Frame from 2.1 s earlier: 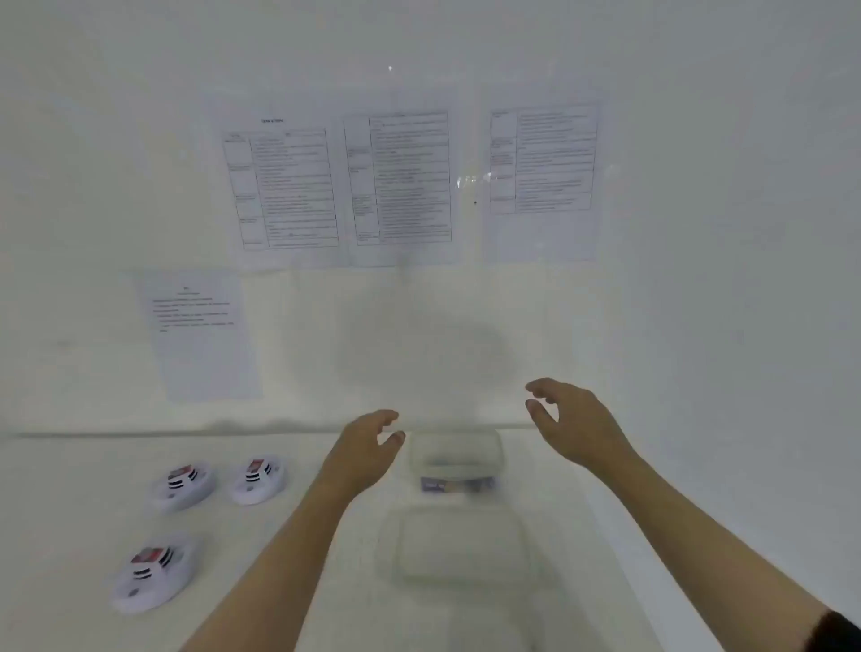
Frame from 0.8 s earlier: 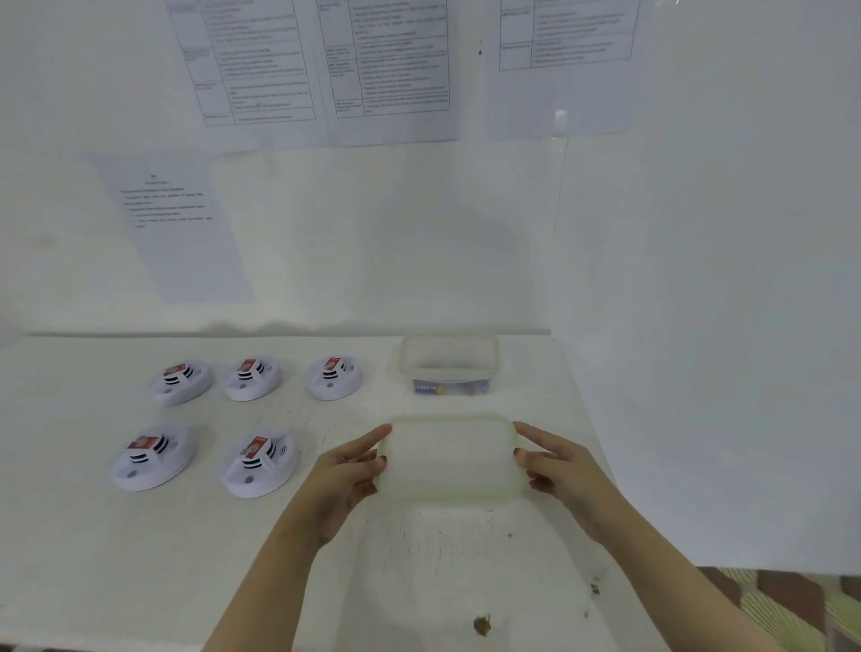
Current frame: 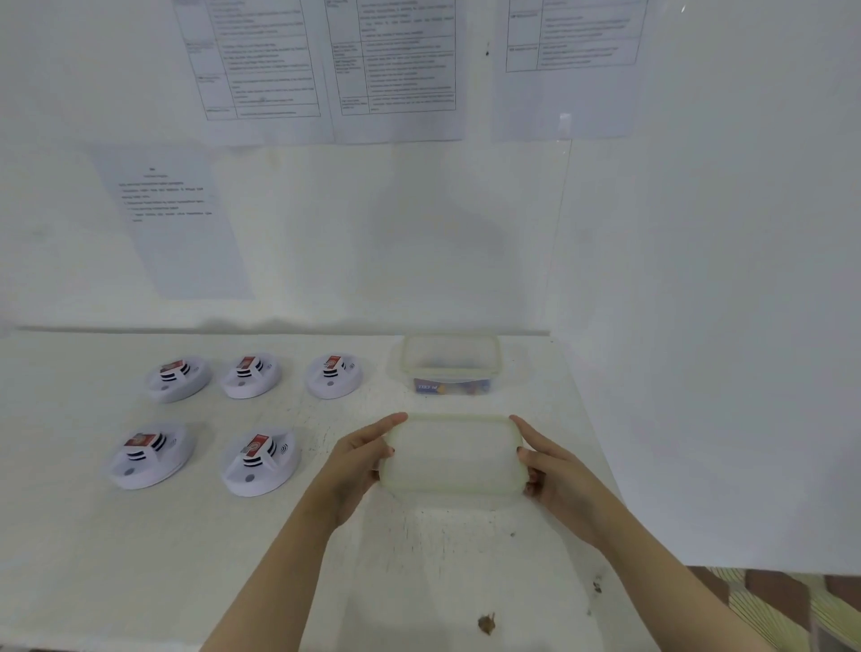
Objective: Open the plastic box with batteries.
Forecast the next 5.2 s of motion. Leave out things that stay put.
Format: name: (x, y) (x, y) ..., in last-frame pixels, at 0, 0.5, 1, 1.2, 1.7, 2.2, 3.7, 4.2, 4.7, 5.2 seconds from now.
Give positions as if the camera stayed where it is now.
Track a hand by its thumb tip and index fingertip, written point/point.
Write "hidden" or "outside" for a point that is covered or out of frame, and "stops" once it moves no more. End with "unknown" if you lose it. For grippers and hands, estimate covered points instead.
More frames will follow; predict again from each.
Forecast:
empty clear plastic box: (453, 464) (459, 473) (470, 480) (470, 479) (469, 477) (465, 480) (456, 479) stops
clear lid with green rim: (453, 453) (459, 461) (470, 469) (469, 468) (467, 467) (463, 468) (444, 312) (455, 305) (456, 347) (456, 347)
left hand: (397, 452)/(409, 416) (411, 466)/(395, 448) (435, 472)/(427, 428) (437, 481)/(439, 435) (438, 485)/(432, 440) (433, 473)/(419, 427) (356, 324)/(378, 301) (393, 298)/(395, 293) (410, 329)/(405, 331) (404, 366)/(403, 345)
right hand: (516, 452)/(506, 416) (522, 423)/(530, 418) (504, 457)/(512, 421) (502, 462)/(501, 419) (500, 462)/(500, 418) (495, 465)/(510, 411) (518, 317)/(496, 291) (499, 299)/(493, 302) (489, 325)/(497, 334) (488, 357)/(490, 346)

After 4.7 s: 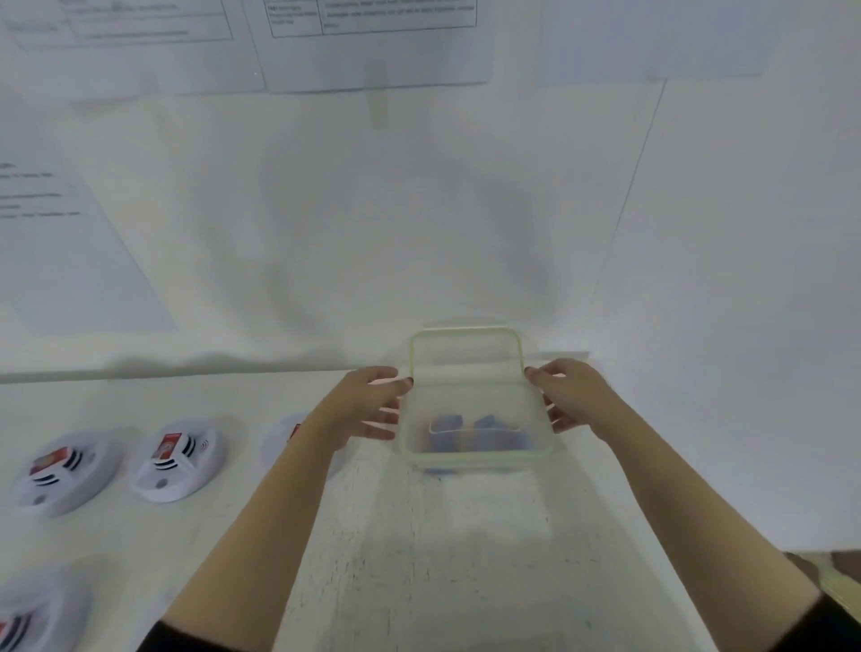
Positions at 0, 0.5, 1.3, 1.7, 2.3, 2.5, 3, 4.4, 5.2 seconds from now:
clear plastic box with batteries: (476, 433) (478, 466) (485, 486) (472, 487) (484, 484) (484, 483) (480, 480) (483, 495) (483, 495)
clear lid with green rim: (476, 418) (478, 451) (486, 472) (473, 478) (486, 475) (485, 475) (481, 472) (476, 403) (463, 385)
left hand: (411, 381)/(402, 378) (410, 456)/(404, 412) (404, 472)/(412, 434) (421, 474)/(425, 438) (433, 480)/(431, 446) (444, 484)/(430, 452) (430, 476)/(434, 430) (393, 397)/(417, 404) (397, 394)/(384, 379)
right hand: (525, 369)/(533, 376) (537, 436)/(533, 409) (550, 460)/(545, 421) (551, 440)/(559, 427) (524, 470)/(523, 422) (524, 470)/(519, 428) (523, 465)/(522, 408) (556, 402)/(544, 399) (530, 377)/(529, 365)

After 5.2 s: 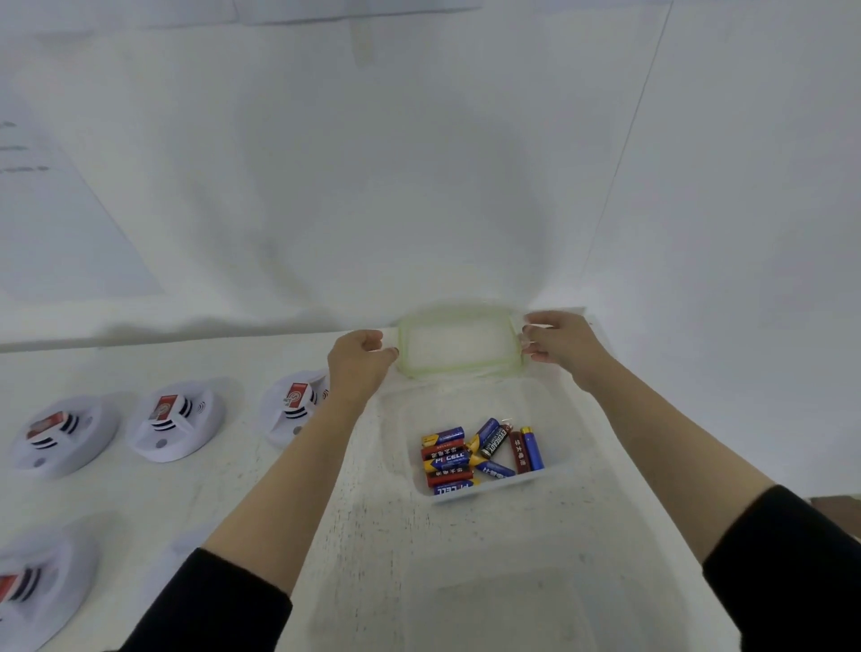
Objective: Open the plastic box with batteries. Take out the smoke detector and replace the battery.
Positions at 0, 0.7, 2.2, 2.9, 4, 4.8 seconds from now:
white round smoke detector: (175, 565) (175, 565) (165, 577) (192, 575) (194, 595) (194, 600)
white detector mounting plate: hidden hidden (182, 578) (200, 564) (207, 587) (213, 594)
left hand: (393, 351)/(379, 338) (399, 450)/(400, 436) (124, 619)/(174, 496) outside/(172, 510) outside/(185, 536) outside/(180, 559)
right hand: (526, 331)/(525, 320) (555, 409)/(545, 422) outside/(143, 550) outside/(169, 538) (181, 646)/(149, 548) outside/(175, 563)

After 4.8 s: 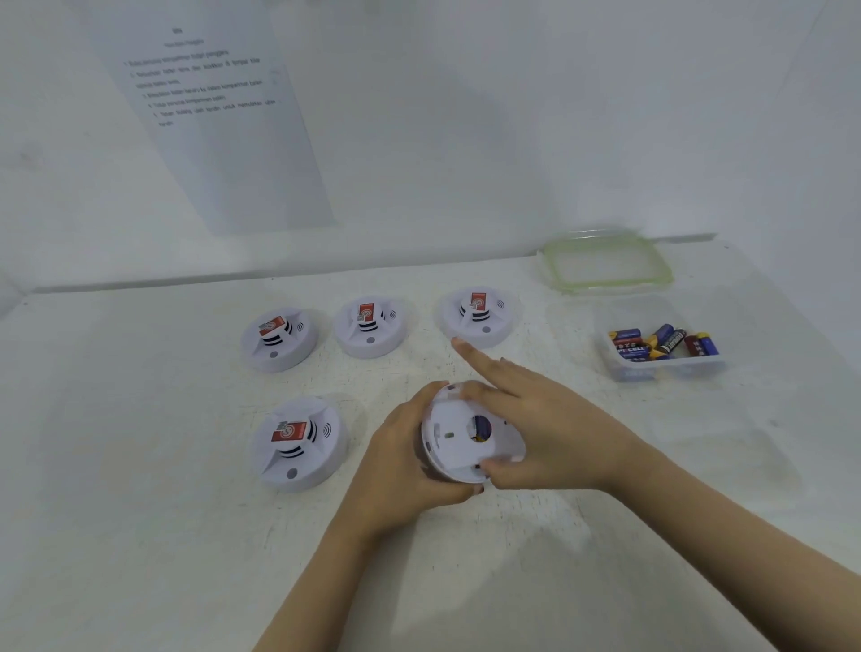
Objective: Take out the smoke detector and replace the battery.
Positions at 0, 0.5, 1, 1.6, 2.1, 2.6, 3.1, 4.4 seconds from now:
white round smoke detector: (468, 432) (423, 394) (497, 388) (630, 397) (718, 418) (735, 408) (739, 395) (735, 406)
white detector mounting plate: (478, 430) (506, 463) (516, 463) stops
red AA battery: hidden (451, 383) (522, 383) (623, 394) (702, 414) (704, 399) (708, 382) (727, 451)
blue and yellow AA battery: hidden (438, 387) (510, 384) (620, 394) (698, 415) (704, 402) (706, 389) (710, 400)
left hand: (485, 477)/(471, 390) (449, 442)/(409, 355) (525, 447)/(480, 339) (660, 465)/(603, 330) (767, 481)/(700, 359) (788, 467)/(704, 347) (780, 442)/(725, 332) (778, 463)/(695, 344)
right hand: (480, 465)/(454, 401) (505, 471)/(481, 422) (538, 403)/(521, 341) (670, 410)/(644, 357) (763, 396)/(754, 393) (779, 400)/(747, 363) (780, 379)/(784, 365) (795, 426)/(732, 353)

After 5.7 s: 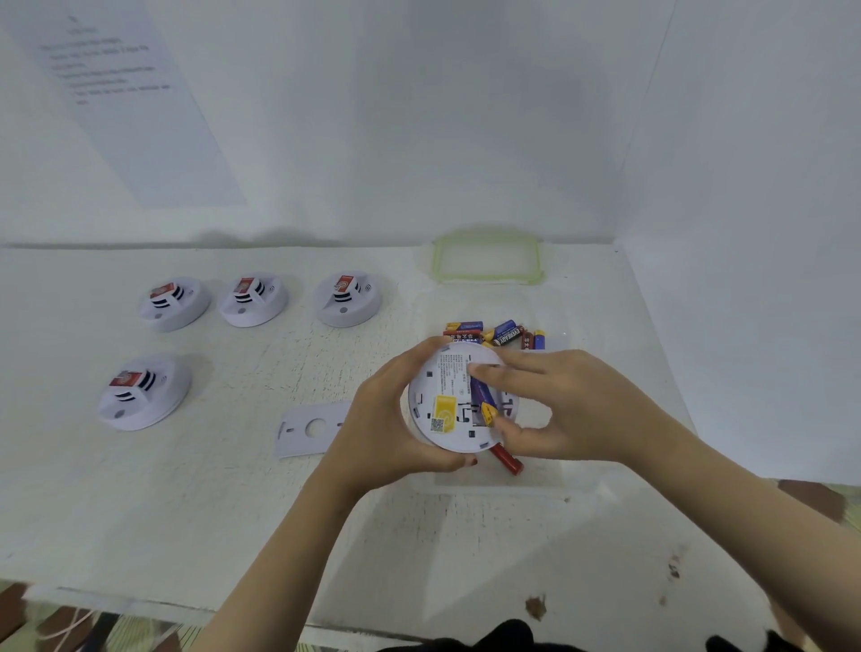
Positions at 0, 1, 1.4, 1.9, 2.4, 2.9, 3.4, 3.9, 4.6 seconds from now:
white round smoke detector: (459, 397) (418, 329) (418, 296) (426, 297) (441, 309) (444, 323) (428, 310) (402, 330) (408, 342)
blue and yellow AA battery: (483, 397) (499, 462) stops
blue and yellow AA battery: hidden hidden hidden (482, 250) (470, 295) (473, 315) (457, 302) (429, 319) (433, 332)
blue and yellow AA battery: hidden hidden hidden hidden hidden hidden hidden (496, 335) (493, 315)
left hand: (475, 453)/(447, 342) (444, 378)/(392, 287) (443, 339)/(391, 257) (454, 335)/(406, 256) (468, 350)/(420, 263) (471, 370)/(422, 276) (460, 357)/(405, 267) (430, 370)/(375, 282) (436, 383)/(381, 299)
right hand: (493, 416)/(473, 371) (503, 356)/(496, 362) (487, 333)/(492, 330) (483, 243)/(495, 224) (470, 291)/(461, 264) (475, 303)/(463, 290) (486, 290)/(456, 269) (493, 328)/(492, 331) (490, 320)/(484, 309)

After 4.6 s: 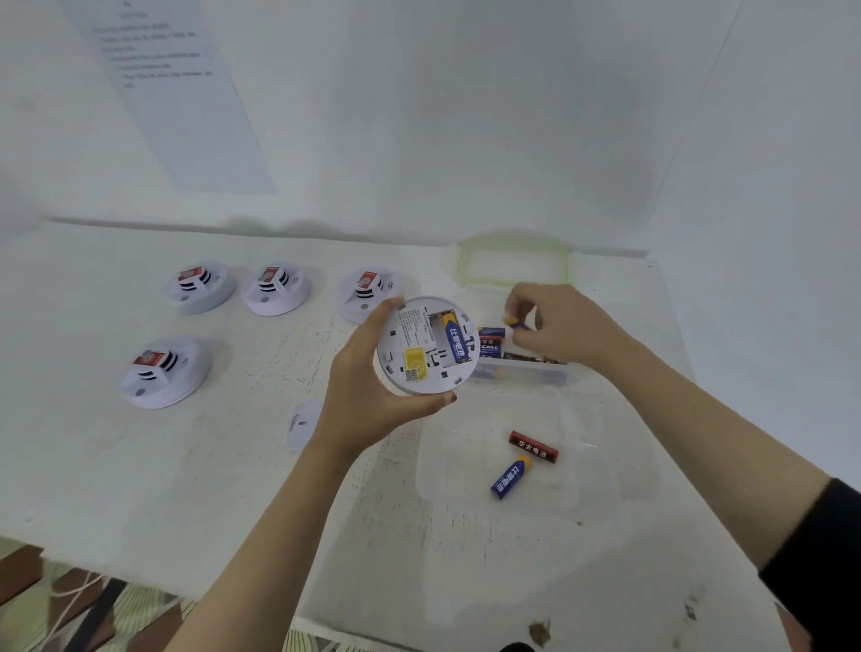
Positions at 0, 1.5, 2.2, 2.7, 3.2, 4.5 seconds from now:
white round smoke detector: (428, 345) (273, 363) (243, 367) (211, 374) (231, 374) (211, 376)
white detector mounting plate: (305, 425) (305, 425) (305, 425) (304, 415) (201, 379) (177, 373)
blue and yellow AA battery: (455, 337) (285, 357) (262, 363) (224, 371) hidden hidden
blue and yellow AA battery: (517, 324) (307, 356) (269, 362) (237, 370) hidden hidden
left hand: (454, 391)/(403, 300) (288, 421)/(256, 305) (257, 423)/(238, 323) (214, 425)/(210, 335) (226, 427)/(226, 333) (227, 430)/(219, 334)
right hand: (513, 329)/(507, 317) (293, 377)/(308, 301) (270, 361)/(271, 316) (292, 433)/(328, 406) (204, 408)/(225, 343) (172, 399)/(207, 342)

